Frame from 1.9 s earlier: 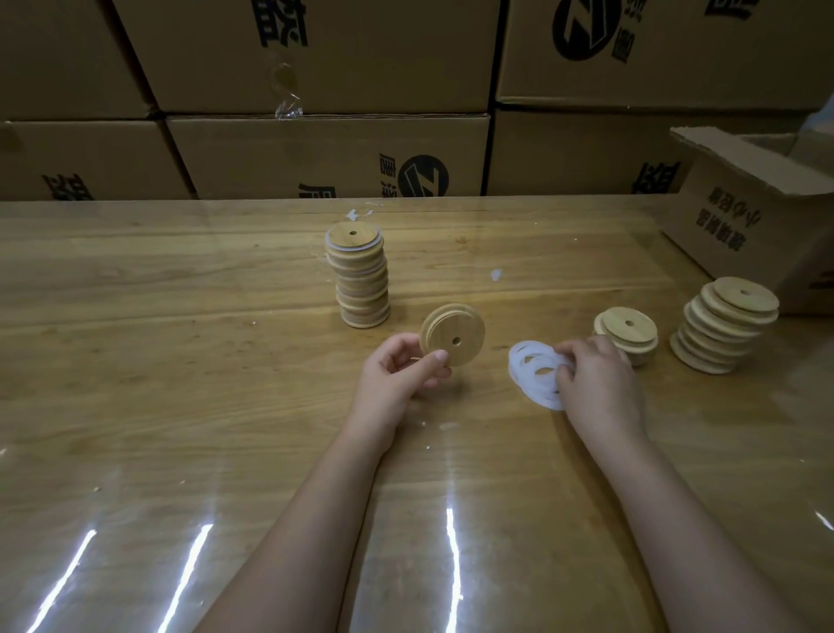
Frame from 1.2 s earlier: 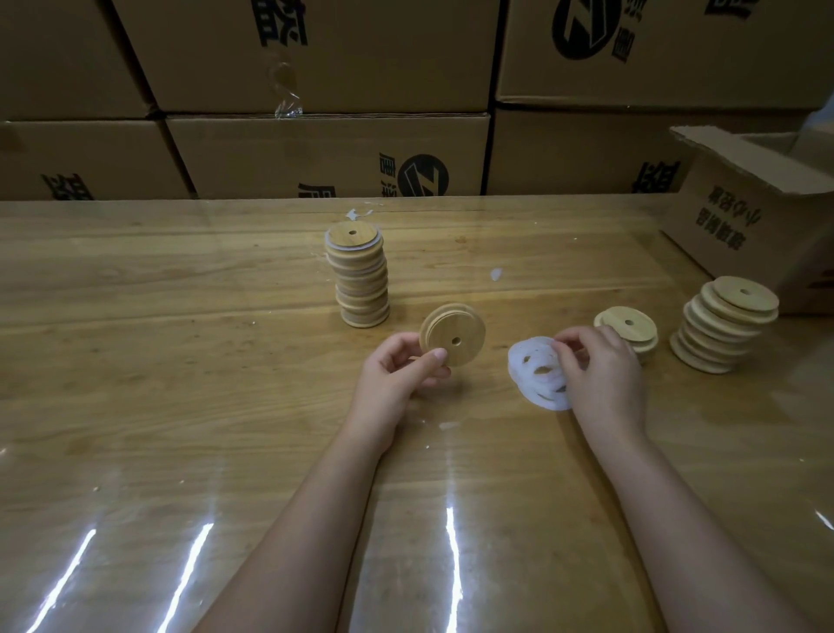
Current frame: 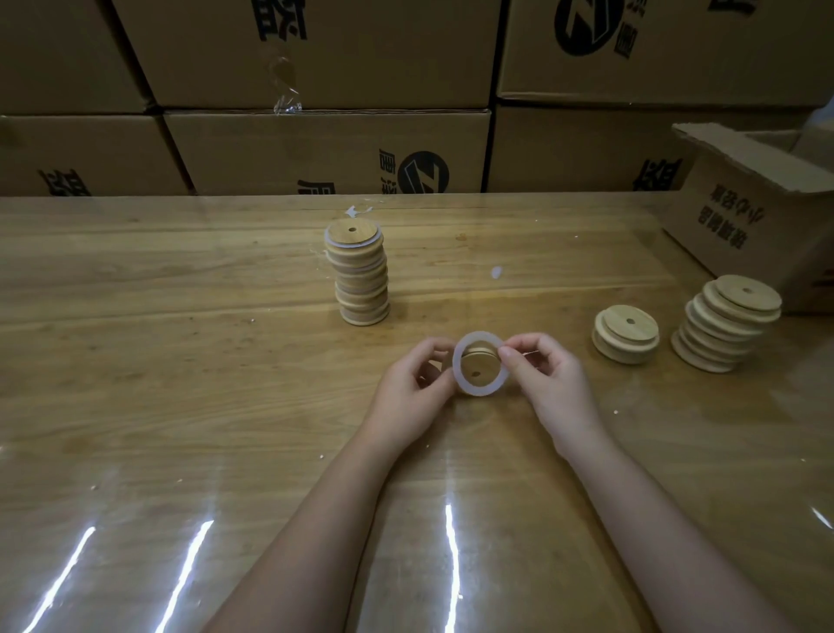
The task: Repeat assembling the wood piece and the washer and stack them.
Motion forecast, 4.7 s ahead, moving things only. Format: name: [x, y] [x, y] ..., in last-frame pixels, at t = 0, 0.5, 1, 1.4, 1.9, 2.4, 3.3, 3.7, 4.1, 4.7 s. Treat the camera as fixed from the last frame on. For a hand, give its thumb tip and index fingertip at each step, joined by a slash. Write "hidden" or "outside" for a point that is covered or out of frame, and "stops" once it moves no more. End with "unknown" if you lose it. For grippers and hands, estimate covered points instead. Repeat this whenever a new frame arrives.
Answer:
white ring washer: [481, 363] [478, 368] [478, 372] [479, 372] [476, 373] [474, 372] [476, 370] [473, 372] [468, 379] [464, 376]
left hand: [466, 364]/[471, 350] [463, 360]/[463, 355] [449, 355]/[453, 360] [449, 358]/[450, 364] [449, 361]/[449, 364] [444, 360]/[446, 365] [441, 361]/[443, 368] [441, 359]/[440, 366] [469, 370]/[465, 344] [466, 369]/[463, 347]
right hand: [500, 349]/[499, 349] [496, 353]/[496, 354] [496, 354]/[494, 357] [499, 354]/[499, 359] [497, 358]/[492, 361] [498, 358]/[495, 360] [502, 359]/[499, 364] [499, 360]/[499, 363] [489, 364]/[490, 369] [489, 364]/[486, 367]

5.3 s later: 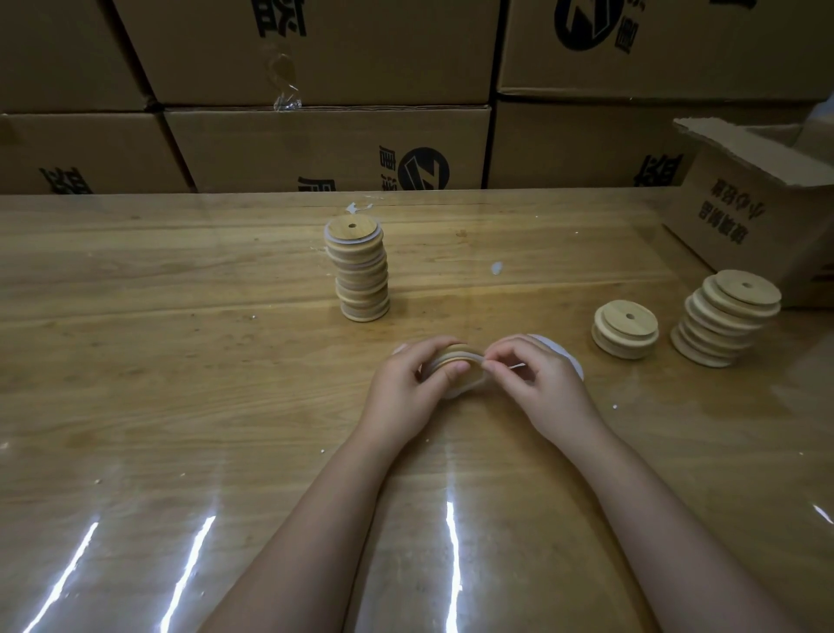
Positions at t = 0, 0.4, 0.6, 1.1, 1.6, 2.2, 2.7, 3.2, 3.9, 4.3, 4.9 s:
round wooden lid: [456, 367] [455, 364] [461, 366] [461, 366] [459, 366] [462, 366] [458, 368] [459, 365] [468, 355] stops
white ring washer: [457, 373] [456, 371] [463, 371] [461, 372] [459, 372] [462, 372] [458, 372] [461, 374] [468, 362] stops
left hand: [466, 362]/[463, 341] [463, 361]/[460, 337] [465, 368]/[462, 347] [463, 361]/[460, 354] [466, 362]/[460, 358] [466, 363]/[461, 359] [461, 360]/[460, 345] stops

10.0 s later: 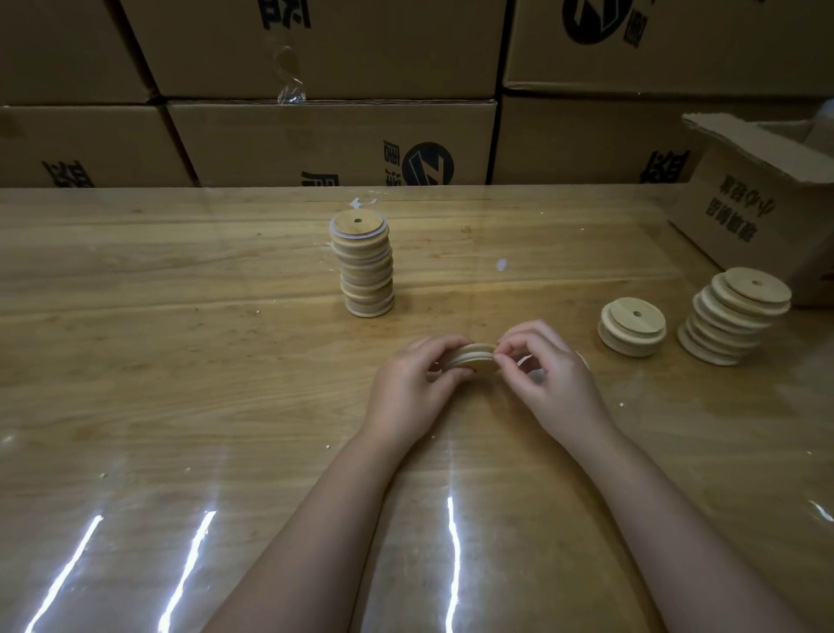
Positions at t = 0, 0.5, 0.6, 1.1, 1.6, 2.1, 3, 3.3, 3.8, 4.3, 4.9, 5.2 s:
round wooden lid: [472, 359] [470, 350] [470, 347] [467, 347] [470, 344] [474, 344] [346, 194] [354, 213] stops
white ring washer: [472, 359] [471, 351] [470, 349] [467, 354] [470, 341] [473, 346] [346, 198] [354, 215] stops
round wooden lid: [635, 316] [635, 316] [635, 316] [635, 316] [635, 316] [635, 316] [635, 316] [635, 316] [635, 316] [635, 316] [624, 316] [614, 317]
left hand: [470, 369]/[470, 341] [459, 367]/[452, 347] [459, 367]/[447, 347] [452, 360]/[454, 341] [460, 351]/[452, 318] [486, 380]/[460, 319] [369, 213]/[318, 179] [376, 229]/[327, 199] [450, 328]/[457, 321] [450, 350]/[461, 349] [434, 341]/[441, 336] [436, 342]/[442, 337]
right hand: [499, 357]/[497, 359] [503, 353]/[503, 352] [502, 354]/[503, 352] [504, 354]/[501, 353] [489, 351]/[497, 324] [498, 343]/[496, 332] [484, 354]/[477, 357] [481, 355]/[475, 358] [480, 355]/[474, 358] [560, 333]/[554, 320] [614, 336]/[627, 305] [610, 340]/[620, 304]

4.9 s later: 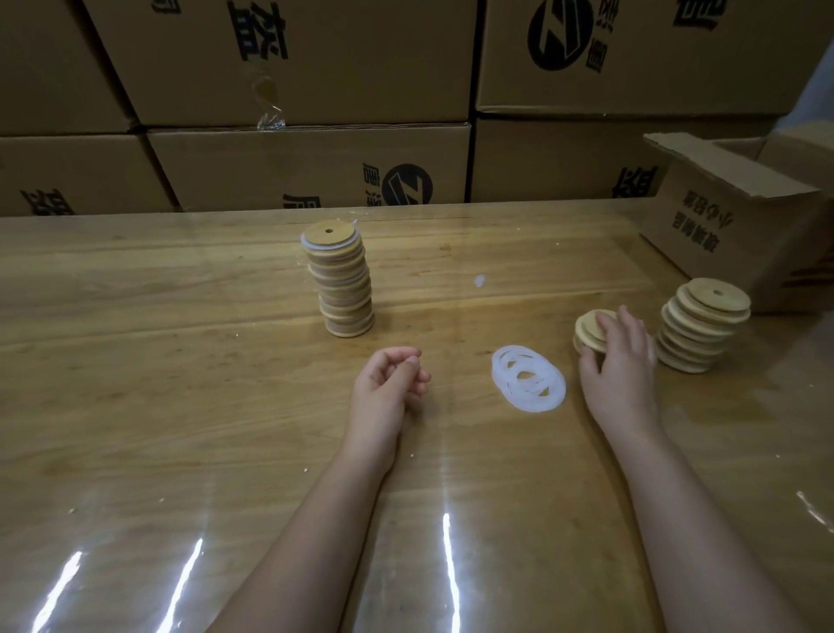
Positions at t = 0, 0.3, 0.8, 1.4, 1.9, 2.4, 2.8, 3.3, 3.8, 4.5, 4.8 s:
round wooden lid: [597, 328] [588, 330] [483, 340] [444, 350] [442, 347] [434, 343] [433, 344] [421, 349] [450, 376] stops
white ring washer: hidden hidden hidden hidden hidden [526, 379] [522, 372] [524, 327] [473, 358] [458, 375] [457, 375]
left hand: [411, 359]/[419, 354] [413, 360]/[419, 355] [434, 355]/[450, 357] [421, 353]/[431, 344] [436, 364]/[436, 343] [430, 361]/[427, 334] [430, 361]/[426, 334] [413, 350]/[416, 340] [440, 375]/[442, 367] [451, 367]/[456, 367] [445, 361]/[449, 374]
right hand: [589, 348]/[600, 317] [585, 352]/[592, 317] [507, 357]/[485, 326] [454, 380]/[457, 338] [481, 369]/[477, 333] [536, 375]/[533, 354] [536, 361]/[534, 362] [550, 329]/[548, 316] [494, 350]/[492, 341] [475, 364]/[474, 363] [474, 365]/[478, 367]

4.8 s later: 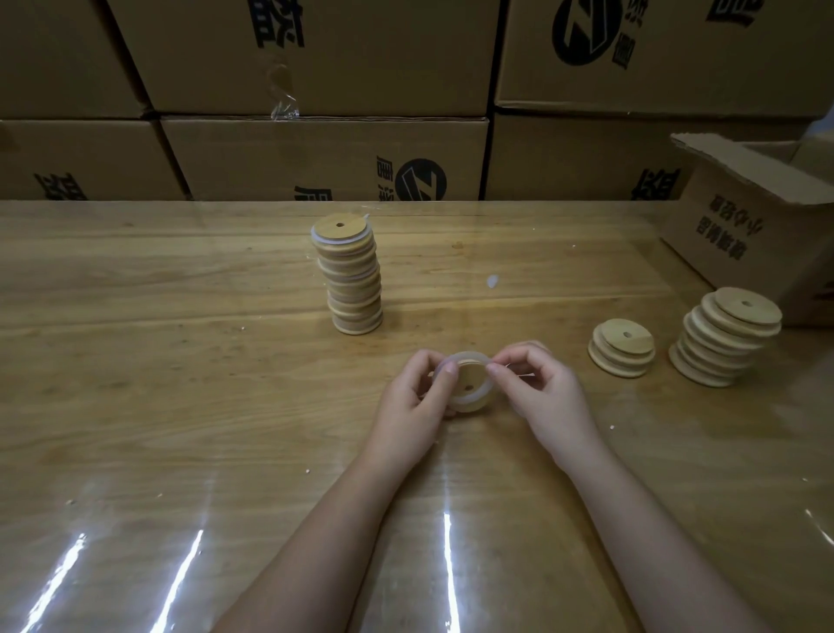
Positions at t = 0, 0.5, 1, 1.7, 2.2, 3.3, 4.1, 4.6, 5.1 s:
round wooden lid: [465, 385] [467, 386] [467, 385] [470, 382] [466, 381] [454, 383] [446, 379] [465, 384] [464, 385]
white ring washer: [467, 378] [469, 381] [470, 383] [472, 389] [469, 389] [454, 387] [449, 384] [467, 390] [465, 390]
left hand: [456, 364]/[459, 377] [454, 367]/[459, 368] [455, 368]/[456, 372] [452, 370]/[451, 377] [445, 371]/[447, 377] [452, 370]/[462, 359] [439, 369]/[445, 349] [471, 380]/[473, 348] [466, 376]/[470, 348]
right hand: [485, 369]/[489, 372] [486, 372]/[491, 371] [484, 368]/[485, 371] [491, 366]/[489, 372] [489, 370]/[489, 373] [477, 379]/[476, 382] [476, 383]/[478, 388] [485, 374]/[486, 374] [489, 374]/[487, 376]

